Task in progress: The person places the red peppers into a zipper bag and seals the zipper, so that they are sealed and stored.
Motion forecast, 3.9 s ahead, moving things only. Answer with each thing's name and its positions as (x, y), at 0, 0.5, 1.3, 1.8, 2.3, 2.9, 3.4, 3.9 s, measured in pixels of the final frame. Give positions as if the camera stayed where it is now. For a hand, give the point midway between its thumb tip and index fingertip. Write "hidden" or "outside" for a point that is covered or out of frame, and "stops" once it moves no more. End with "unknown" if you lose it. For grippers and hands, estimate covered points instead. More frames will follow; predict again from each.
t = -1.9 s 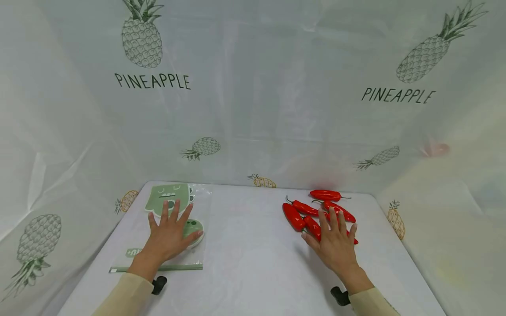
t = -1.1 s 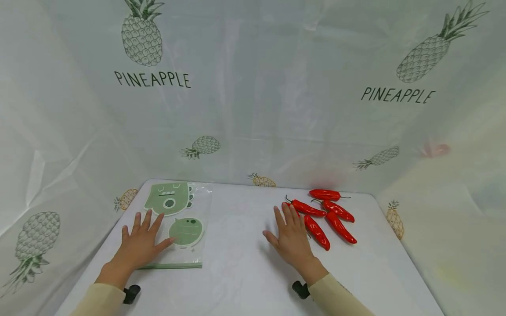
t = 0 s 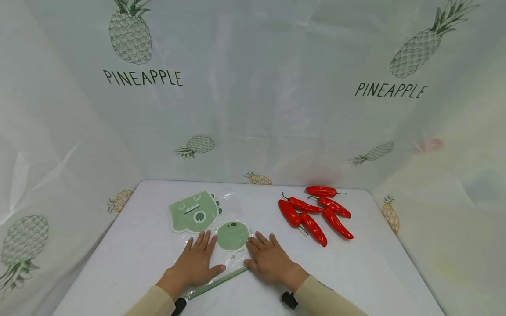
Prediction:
clear zipper bag with green dinosaur print: (210, 233) (220, 245) (206, 238) (205, 237) (205, 236) stops
left hand: (219, 256) (238, 266) (229, 252) (254, 241) (254, 238) (246, 235) (243, 230) (242, 228)
right hand: (245, 256) (258, 241) (262, 242) (275, 236) (283, 236) (283, 234) (287, 234) (297, 229)

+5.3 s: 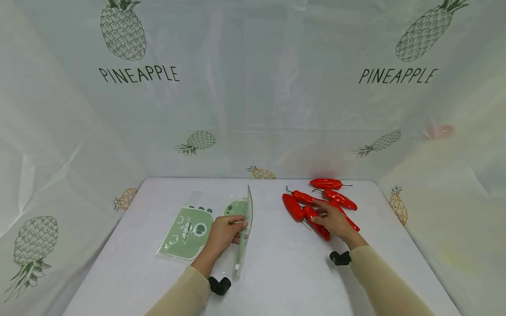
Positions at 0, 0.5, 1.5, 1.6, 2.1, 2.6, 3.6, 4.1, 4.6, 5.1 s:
clear zipper bag with green dinosaur print: (210, 230) (211, 228) (211, 227) (212, 228) (217, 227) (220, 226) (222, 229) (227, 229) (230, 221) (227, 221)
red pepper: (316, 223) (316, 228) (292, 222) (283, 221) (255, 221) (260, 224) (267, 229) (259, 226) (258, 222) (254, 222)
left hand: (246, 223) (245, 220) (246, 217) (248, 217) (252, 218) (253, 217) (259, 226) (257, 218) (242, 214) (246, 213)
right hand: (315, 213) (313, 220) (291, 211) (282, 210) (254, 208) (258, 212) (264, 217) (256, 214) (258, 210) (254, 210)

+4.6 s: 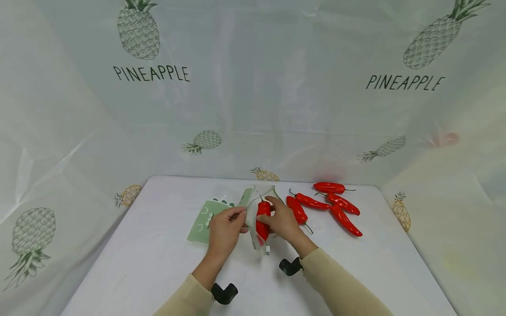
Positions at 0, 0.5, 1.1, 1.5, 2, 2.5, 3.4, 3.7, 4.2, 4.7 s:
red pepper: (263, 222) (259, 222) (241, 235) hidden hidden hidden hidden hidden hidden hidden
right hand: (262, 210) (258, 211) (268, 211) (276, 215) (300, 209) (331, 202) (300, 205) (295, 206) stops

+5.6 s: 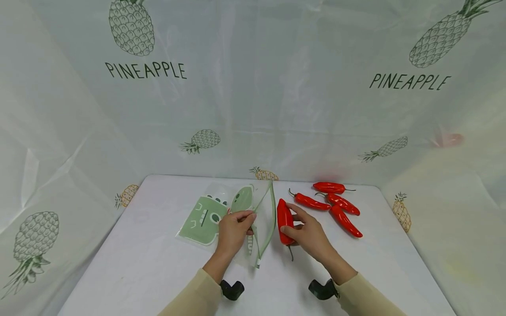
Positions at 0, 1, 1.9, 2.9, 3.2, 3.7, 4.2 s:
plump red pepper: (285, 222) (272, 215) (264, 215) hidden hidden hidden hidden
left hand: (256, 216) (265, 225) (260, 220) stops
right hand: (285, 219) (272, 210) (264, 213) (264, 214) (272, 212) (315, 200) (351, 201)

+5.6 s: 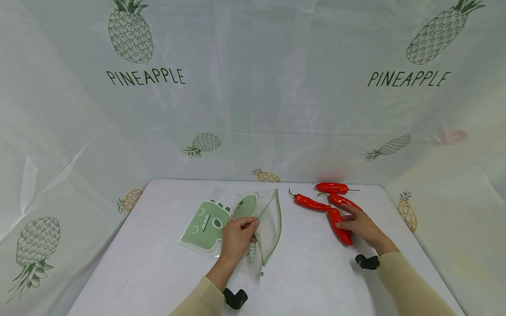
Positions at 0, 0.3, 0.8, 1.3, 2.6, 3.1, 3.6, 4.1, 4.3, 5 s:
clear zipper bag with green dinosaur print: (229, 226) (229, 226) (229, 226) (228, 225) (229, 225) (229, 225) (225, 234) stops
long red pepper: (339, 226) (336, 227) (330, 226) (319, 228) (280, 231) (270, 228) (261, 223) (260, 226) (260, 227) (252, 233)
right hand: (342, 218) (340, 218) (334, 218) (323, 218) (279, 221) (270, 218) (261, 214) (260, 218) stops

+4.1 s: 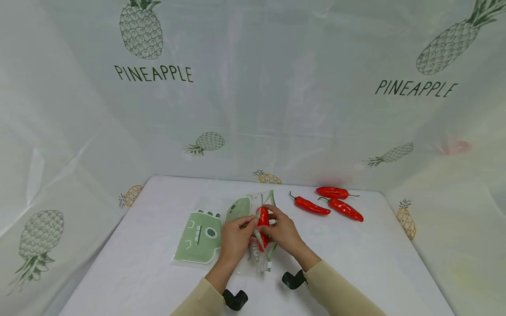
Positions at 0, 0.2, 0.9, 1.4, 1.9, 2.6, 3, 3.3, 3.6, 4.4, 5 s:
long red pepper: (263, 228) (262, 228) (253, 235) stops
slender red pepper: (311, 206) (311, 206) (311, 206) (311, 206) (311, 206) (311, 206) (311, 206) (310, 208) (309, 207) (306, 211) (304, 216)
right hand: (261, 219) (262, 219) (265, 219) (272, 216) (289, 211) (314, 200) (315, 194) (311, 196) (310, 199) (307, 206) (306, 206)

